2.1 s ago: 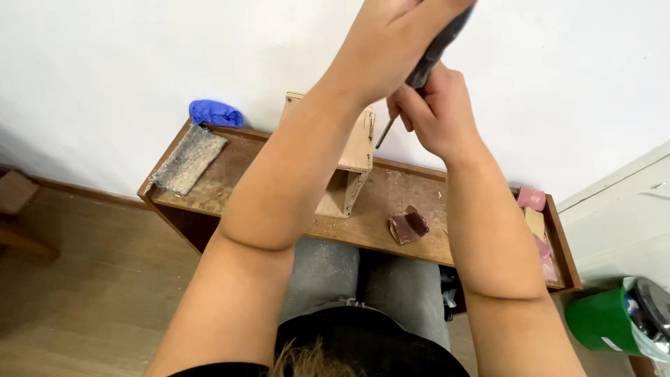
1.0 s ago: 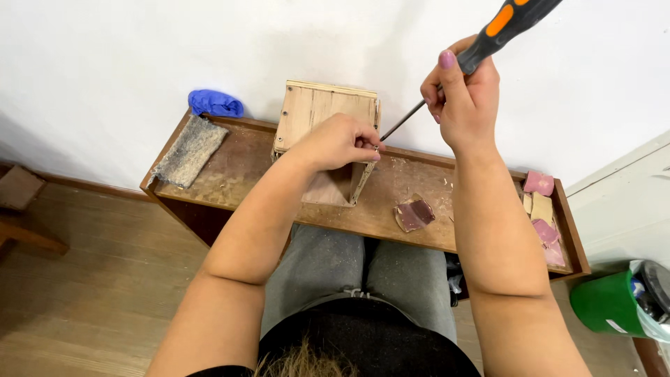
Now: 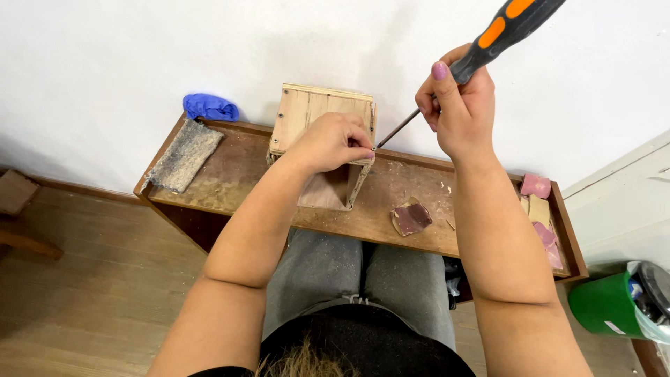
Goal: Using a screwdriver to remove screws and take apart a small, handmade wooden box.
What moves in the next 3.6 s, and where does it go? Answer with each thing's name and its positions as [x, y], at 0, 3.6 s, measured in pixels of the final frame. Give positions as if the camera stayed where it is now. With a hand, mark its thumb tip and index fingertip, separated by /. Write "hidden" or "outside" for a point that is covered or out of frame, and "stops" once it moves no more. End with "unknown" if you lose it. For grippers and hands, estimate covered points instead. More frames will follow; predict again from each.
black and orange screwdriver: [471, 63] [401, 52]
right hand: [437, 64]/[438, 76] outside

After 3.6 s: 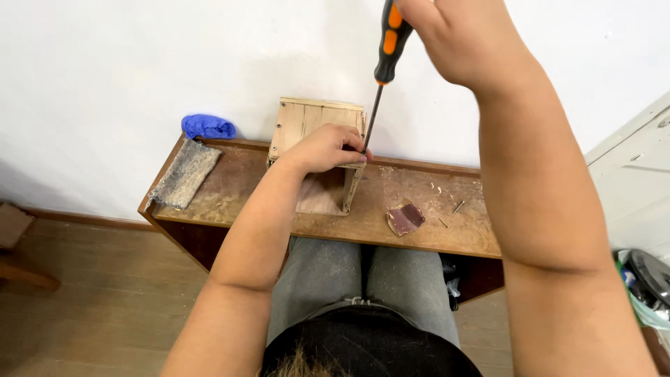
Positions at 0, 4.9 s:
left hand: [365, 158]/[369, 161] [420, 75]/[389, 88]
right hand: outside/[406, 20] [403, 6]/[394, 20]

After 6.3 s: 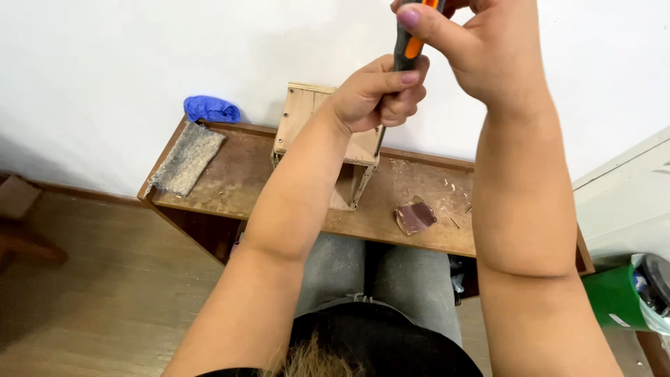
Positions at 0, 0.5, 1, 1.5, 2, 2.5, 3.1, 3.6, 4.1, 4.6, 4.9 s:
black and orange screwdriver: [404, 59] [418, 66] [394, 72] [404, 66] [413, 59] [419, 60] [545, 185] [418, 177] [415, 179] [424, 174] [429, 177]
small wooden box: [312, 136] [312, 136] [312, 136] [312, 136] [312, 136] [312, 136] [320, 142] [325, 158] [331, 165] [332, 152] [338, 137]
left hand: [421, 74]/[406, 84] [440, 85]/[416, 96] [420, 77]/[401, 86] [416, 87]/[403, 104] [429, 66]/[420, 78] [412, 109]/[412, 99] [284, 119]/[283, 102] [274, 136]/[276, 141] [282, 146]/[282, 152] [275, 145]/[274, 142] [263, 146]/[262, 147]
right hand: [403, 5]/[422, 18] [436, 30]/[411, 17] [392, 9]/[390, 31] outside/[404, 38] outside [447, 18]/outside [592, 171]/[574, 148] [394, 183]/[402, 164] [393, 185]/[400, 169] [398, 179]/[411, 176] [405, 183]/[420, 184]

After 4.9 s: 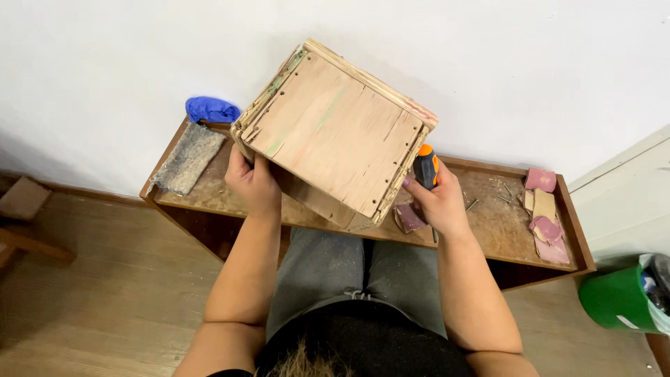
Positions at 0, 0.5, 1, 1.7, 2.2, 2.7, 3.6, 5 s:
black and orange screwdriver: [426, 176] [431, 179] [420, 180] [404, 165] [445, 159] [420, 186] [443, 197] [443, 197]
small wooden box: [333, 136] [331, 141] [329, 158] [349, 151] [336, 152] stops
left hand: [260, 146]/[259, 146] [263, 150]/[267, 152] [272, 145]/[274, 142] [314, 167]/[308, 168] [274, 138]/[300, 139] [311, 152]/[311, 144] [311, 149]/[311, 142] [319, 150]/[317, 142]
right hand: [401, 182]/[416, 183] [405, 178]/[416, 173] [401, 184]/[410, 160] [404, 167]/[406, 146] [437, 164]/[445, 148] [418, 196]/[414, 180] [503, 182]/[509, 181] [336, 160]/[336, 157]

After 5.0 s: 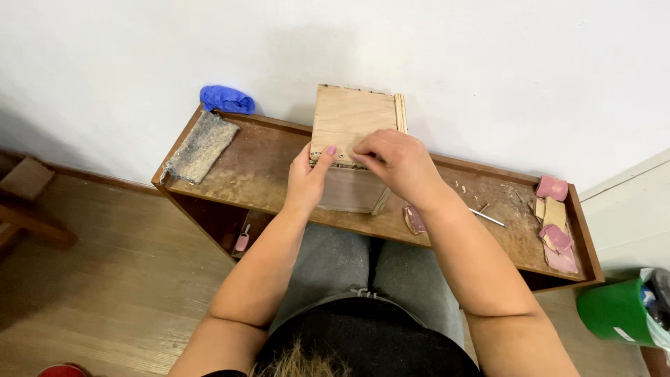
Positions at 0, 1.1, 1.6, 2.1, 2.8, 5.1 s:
black and orange screwdriver: [476, 213] [476, 213] [438, 189] [487, 137] [446, 75] hidden
left hand: [337, 146]/[334, 138] [337, 144]/[318, 123] [364, 154]/[361, 150] [362, 160]/[359, 156] [364, 160]/[353, 161] [365, 157]/[362, 157]
right hand: [355, 157]/[355, 155] [368, 166]/[364, 150] [431, 194]/[431, 179] [477, 145]/[490, 128] [501, 41]/[468, 7] unknown

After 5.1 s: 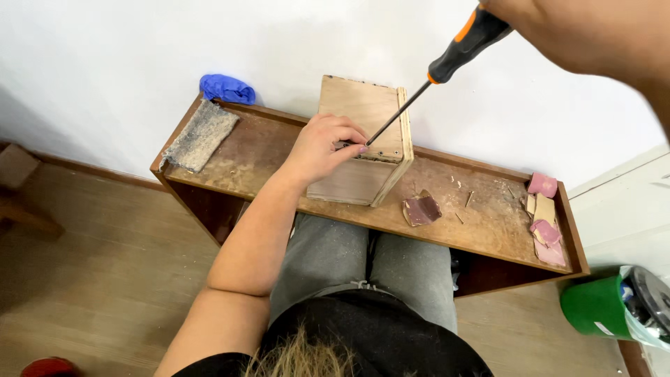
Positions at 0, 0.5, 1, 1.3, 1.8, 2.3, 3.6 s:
black and orange screwdriver: hidden hidden [452, 72] [456, 77] [448, 76] [419, 62] [422, 42]
left hand: [366, 148]/[364, 148] [364, 149]/[364, 149] [366, 150]/[359, 152] [366, 148]/[361, 150] [366, 149]/[361, 151] [367, 150]/[359, 150] [448, 78]/[420, 71]

